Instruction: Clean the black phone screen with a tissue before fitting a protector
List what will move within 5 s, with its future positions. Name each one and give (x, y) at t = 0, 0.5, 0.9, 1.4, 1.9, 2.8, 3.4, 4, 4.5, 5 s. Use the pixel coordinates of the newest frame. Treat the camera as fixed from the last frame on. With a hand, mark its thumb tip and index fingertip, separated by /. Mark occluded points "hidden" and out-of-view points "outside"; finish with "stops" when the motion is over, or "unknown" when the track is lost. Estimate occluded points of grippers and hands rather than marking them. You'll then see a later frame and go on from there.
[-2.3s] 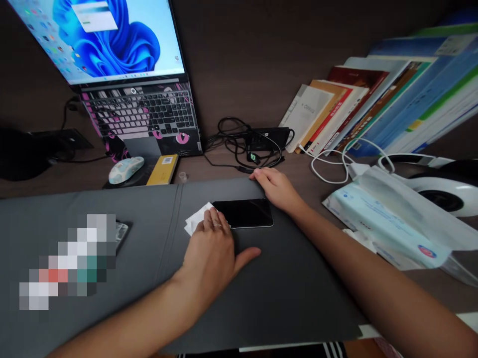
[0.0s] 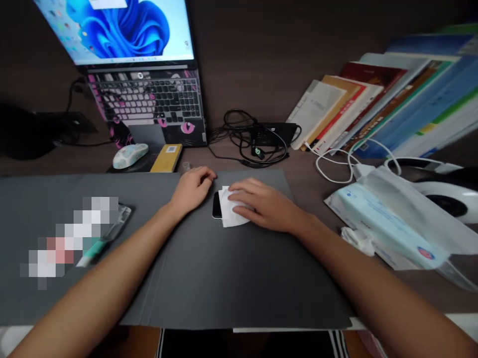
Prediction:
white folded tissue: (233, 206) (219, 205) (233, 202) (250, 177) (260, 179) stops
right hand: (237, 207)/(229, 201) (228, 234)/(211, 212) (234, 220)/(226, 209) (248, 183)/(249, 185) (219, 210)/(220, 191) (201, 219)/(217, 196) stops

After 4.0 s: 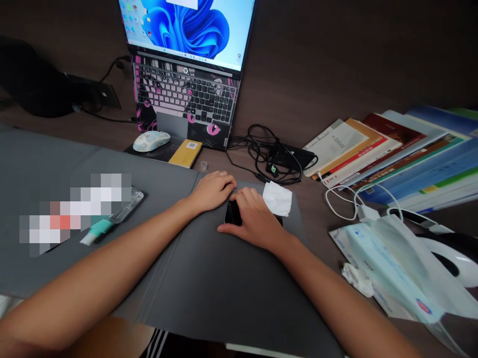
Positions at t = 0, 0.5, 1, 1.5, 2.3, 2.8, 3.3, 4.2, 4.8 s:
white folded tissue: (278, 199) (278, 199) (278, 199) (278, 199) (278, 199) (278, 199) (278, 199) (278, 199) (280, 209)
clear screen protector: hidden hidden hidden hidden hidden hidden (241, 211) (258, 190) (249, 191)
left hand: (234, 182)/(235, 188) (234, 182)/(235, 188) (234, 183)/(235, 188) (236, 186)/(234, 188) (235, 188)/(232, 173) (235, 187)/(231, 173) (234, 185)/(232, 173) (235, 198)/(239, 170) (232, 195)/(236, 174)
right hand: (217, 223)/(230, 204) (217, 223)/(230, 203) (216, 225)/(230, 202) (215, 227)/(229, 203) (216, 228)/(228, 203) (216, 230)/(229, 203) (218, 234)/(228, 195) (286, 206)/(284, 178) (278, 209)/(272, 208)

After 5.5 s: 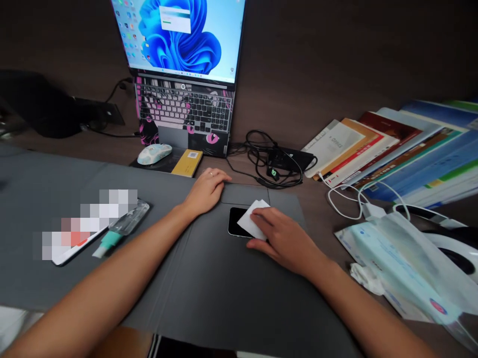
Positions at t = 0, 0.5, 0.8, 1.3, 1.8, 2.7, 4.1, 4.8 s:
white folded tissue: (255, 220) (244, 227) (257, 227) (260, 220) (244, 216) (245, 216) (264, 219) (276, 220)
left hand: (222, 182)/(232, 182) (224, 184)/(232, 185) (226, 199)/(231, 197) (230, 234)/(236, 212) (228, 234)/(235, 211) (229, 234)/(241, 203) (232, 235)/(231, 211) (235, 236)/(242, 208)
right hand: (245, 244)/(248, 219) (243, 267)/(238, 232) (251, 241)/(249, 227) (259, 225)/(250, 223) (240, 225)/(234, 225) (248, 227)/(239, 227) (266, 225)/(260, 228) (281, 226)/(272, 230)

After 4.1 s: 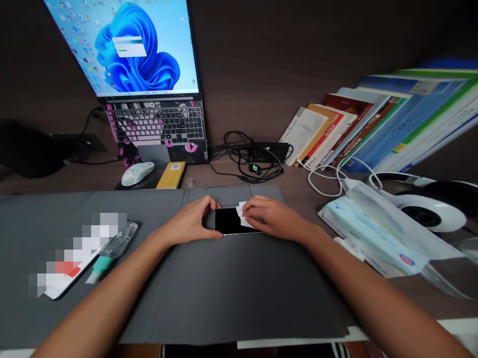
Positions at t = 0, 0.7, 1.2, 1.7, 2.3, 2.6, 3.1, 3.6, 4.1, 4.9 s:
white folded tissue: (246, 214) (257, 212) (258, 211) (253, 213) (242, 222) (249, 217) (259, 226) (257, 219) (256, 218) (218, 220)
left hand: (219, 235)/(215, 212) (222, 235)/(225, 208) (221, 234)/(226, 210) (220, 234)/(226, 210) (220, 235)/(227, 212) (220, 235)/(225, 211) (219, 235)/(226, 211) (218, 236)/(221, 211) (218, 236)/(218, 212) (218, 236)/(217, 215)
right hand: (247, 218)/(244, 223) (261, 217)/(256, 222) (259, 216)/(253, 218) (254, 221)/(247, 222) (248, 226)/(242, 229) (253, 222)/(247, 224) (260, 226)/(256, 228) (256, 224)/(253, 226) (257, 221)/(254, 223) (217, 225)/(216, 227)

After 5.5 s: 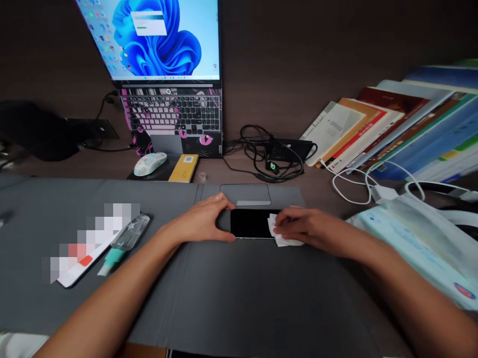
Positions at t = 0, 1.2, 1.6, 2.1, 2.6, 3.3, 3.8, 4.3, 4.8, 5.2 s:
white folded tissue: (282, 231) (265, 213) (236, 213) (239, 230) (289, 237) (286, 220) (281, 210) (236, 209) (235, 226) (286, 237)
right hand: (280, 233)/(274, 241) (266, 216)/(263, 220) (237, 214)/(236, 220) (242, 234)/(239, 238) (291, 239)/(288, 244) (285, 224)/(281, 226) (279, 211)/(276, 212) (233, 209)/(234, 214) (233, 232)/(231, 237) (287, 240)/(279, 243)

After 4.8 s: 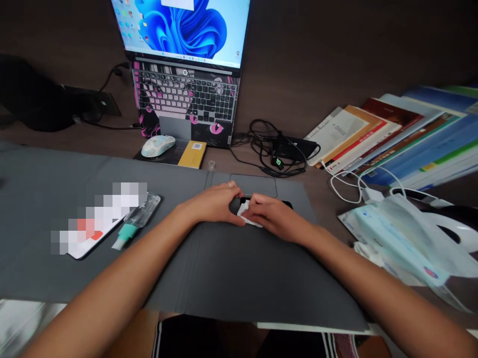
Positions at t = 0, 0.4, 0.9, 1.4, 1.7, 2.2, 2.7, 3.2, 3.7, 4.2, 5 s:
white folded tissue: (248, 213) (292, 226) (293, 216) (272, 198) (248, 197) (278, 215) (284, 181) (279, 185) (280, 185) (281, 185) (288, 185)
clear screen protector: (254, 186) (254, 186) (254, 186) (254, 186) (254, 186) (254, 186) (254, 186) (254, 186) (246, 184) (248, 184) (281, 206)
left hand: (243, 223)/(242, 201) (245, 224)/(242, 200) (245, 224)/(242, 200) (245, 223)/(242, 201) (244, 223)/(240, 201) (244, 223)/(241, 201) (248, 217)/(241, 200) (239, 197)/(238, 162) (241, 196)/(238, 169) (246, 189)/(239, 170) (293, 223)/(283, 178)
right hand: (246, 218)/(243, 223) (295, 228)/(286, 231) (294, 217)/(286, 220) (271, 200)/(266, 203) (245, 198)/(242, 203) (279, 221)/(273, 224) (291, 183)/(283, 181) (287, 191)/(278, 185) (292, 190)/(283, 185) (292, 193)/(283, 186) (275, 240)/(281, 195)

